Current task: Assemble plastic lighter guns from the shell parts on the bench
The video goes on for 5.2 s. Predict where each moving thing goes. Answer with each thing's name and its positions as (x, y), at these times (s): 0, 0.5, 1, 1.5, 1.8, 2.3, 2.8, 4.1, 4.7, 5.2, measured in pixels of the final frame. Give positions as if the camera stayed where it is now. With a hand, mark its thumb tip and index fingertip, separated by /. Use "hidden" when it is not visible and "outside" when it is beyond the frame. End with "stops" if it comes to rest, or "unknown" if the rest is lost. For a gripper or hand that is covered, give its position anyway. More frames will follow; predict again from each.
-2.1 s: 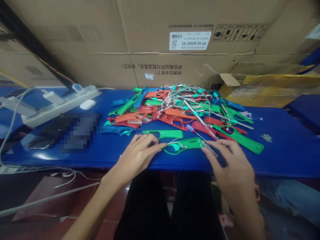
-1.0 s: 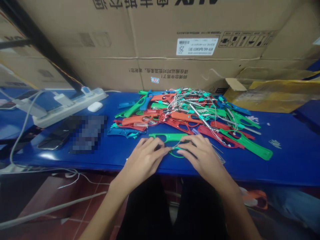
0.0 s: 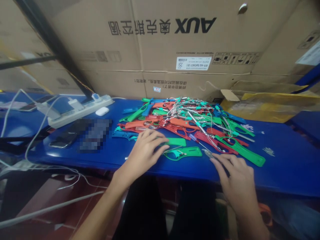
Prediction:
small clear gas cartridge: (210, 155) (190, 144) (187, 148) (187, 149) stops
left hand: (169, 148)/(170, 144) (181, 147)/(179, 147) (179, 149)/(182, 149) (180, 150)/(182, 151) (180, 151)/(182, 152) (180, 151)/(182, 152) (180, 151)/(182, 152) (180, 152)/(183, 153) (179, 151)/(183, 154) (179, 150)/(180, 151)
right hand: (213, 161)/(210, 156) (195, 146)/(191, 144) (195, 151)/(188, 147) (194, 152)/(187, 148) (194, 152)/(188, 148) (194, 153)/(186, 148) (194, 153)/(187, 148) (193, 154)/(184, 148) (193, 154)/(182, 149) (194, 154)/(185, 149)

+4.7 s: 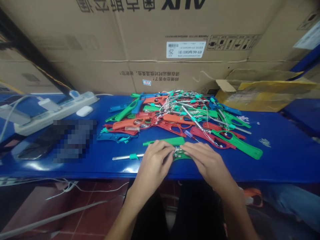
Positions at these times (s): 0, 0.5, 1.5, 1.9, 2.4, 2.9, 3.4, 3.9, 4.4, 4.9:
green lighter body with metal nozzle: (178, 155) (178, 154) (176, 157) (178, 157) (178, 157) (176, 157) (175, 157) (175, 156) (173, 156) (170, 154)
small clear gas cartridge: (181, 149) (182, 149) (181, 150) (182, 151) (181, 153) stops
left hand: (174, 152)/(179, 154) (174, 150)/(176, 151) (175, 149)/(176, 154) (176, 152)/(178, 154) (176, 150)/(178, 154) (175, 151)/(177, 154) (178, 161)/(178, 156) (176, 160)/(176, 157) (173, 163)/(173, 148) (159, 154)/(164, 147)
right hand: (190, 153)/(178, 149) (191, 153)/(181, 148) (189, 153)/(181, 149) (188, 154)/(179, 152) (189, 154)/(179, 153) (186, 157)/(179, 155) (187, 156)/(179, 153) (186, 157)/(179, 155) (186, 161)/(179, 154) (197, 160)/(183, 153)

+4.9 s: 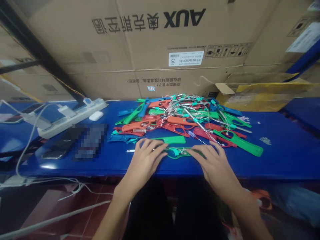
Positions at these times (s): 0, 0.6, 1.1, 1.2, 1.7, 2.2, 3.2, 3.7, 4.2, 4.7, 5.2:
green lighter cover shell half: (242, 143) (242, 143) (242, 143) (242, 143) (242, 143) (242, 143) (224, 143) (204, 145) (185, 152) stops
left hand: (166, 152)/(169, 145) (167, 151)/(171, 150) (167, 152)/(168, 152) (167, 152)/(168, 152) (170, 155)/(169, 153) (171, 159)/(169, 152) (161, 150)/(162, 140) (158, 152)/(160, 145) (162, 154)/(165, 144) (163, 154)/(166, 148) (163, 154)/(166, 146)
right hand: (201, 157)/(187, 151) (183, 154)/(176, 147) (179, 157)/(177, 151) (178, 157)/(177, 150) (180, 156)/(178, 151) (179, 158)/(179, 153) (222, 146)/(218, 137) (204, 154)/(199, 138) (186, 158)/(185, 148) stops

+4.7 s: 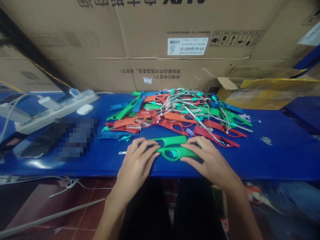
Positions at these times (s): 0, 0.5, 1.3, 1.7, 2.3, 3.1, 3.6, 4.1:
green lighter body with metal nozzle: (171, 155) (171, 154) (171, 154) (170, 154) (170, 158) (167, 173) (181, 204) (195, 203)
green lighter cover shell half: (180, 153) (180, 153) (180, 152) (179, 153) (178, 156) (175, 179) (183, 218) (194, 217)
left hand: (158, 154)/(162, 148) (158, 154)/(162, 146) (161, 155)/(161, 141) (157, 153)/(162, 148) (158, 157)/(162, 154) (143, 194)/(155, 157) (181, 178)/(192, 189) (199, 186)/(206, 192)
right hand: (183, 159)/(181, 148) (183, 157)/(180, 148) (183, 157)/(181, 147) (183, 157)/(181, 149) (183, 162)/(181, 148) (180, 185)/(172, 178) (238, 182)/(212, 166) (194, 174)/(183, 171)

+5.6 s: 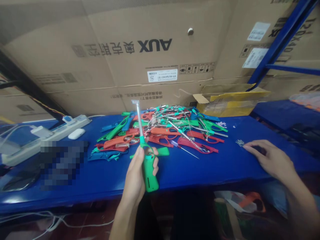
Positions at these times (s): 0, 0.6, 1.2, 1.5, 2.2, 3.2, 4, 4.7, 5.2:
green lighter body with metal nozzle: (147, 161) (146, 163) (142, 160) (138, 159) (137, 158) (134, 159) (129, 165) (129, 164) (132, 162)
green lighter cover shell half: (149, 170) (147, 172) (145, 168) (141, 166) (140, 167) (137, 165) (133, 169) (132, 169) (135, 169)
left hand: (147, 148)/(153, 149) (145, 145)/(154, 149) (141, 146)/(144, 145) (134, 146)/(137, 144) (133, 146)/(138, 146) (128, 147)/(133, 146) (130, 148)/(131, 148) (130, 146)/(131, 150) (133, 147)/(137, 147)
right hand: (244, 147)/(245, 148) (251, 143)/(253, 147) (161, 172)/(160, 175) (152, 179)/(150, 184) (148, 179)/(148, 183) (151, 177)/(142, 169) (147, 185)/(137, 179) (148, 189)/(134, 181) (150, 183)/(139, 172)

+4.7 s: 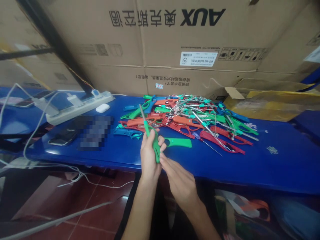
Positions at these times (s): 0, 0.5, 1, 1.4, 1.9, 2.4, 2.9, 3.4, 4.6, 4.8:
green lighter body with metal nozzle: (154, 143) (158, 143) (157, 142) (159, 139) (158, 129) (153, 158) (155, 157) (156, 146) (157, 152) (157, 152)
green lighter cover shell half: (156, 149) (160, 149) (159, 149) (161, 147) (162, 135) (162, 158) (164, 160) (165, 147) (166, 154) (167, 153)
small screwdriver with purple handle: (205, 142) (205, 142) (205, 142) (205, 142) (202, 139) (199, 164) (188, 166) (201, 139) (198, 139) (196, 139)
left hand: (157, 127)/(156, 131) (160, 129)/(162, 130) (159, 128)/(163, 129) (159, 128)/(162, 127) (156, 120)/(163, 123) (160, 160)/(160, 165) (163, 153)/(162, 166) (164, 158)/(165, 165) (180, 161)/(186, 151) (181, 160)/(185, 152)
right hand: (169, 170)/(163, 160) (172, 165)/(166, 153) (169, 166)/(161, 159) (169, 165)/(160, 159) (199, 135)/(197, 135) (189, 157)/(188, 148) (173, 169)/(171, 159) (196, 141)/(190, 139) (203, 132)/(197, 141) (196, 133)/(190, 136)

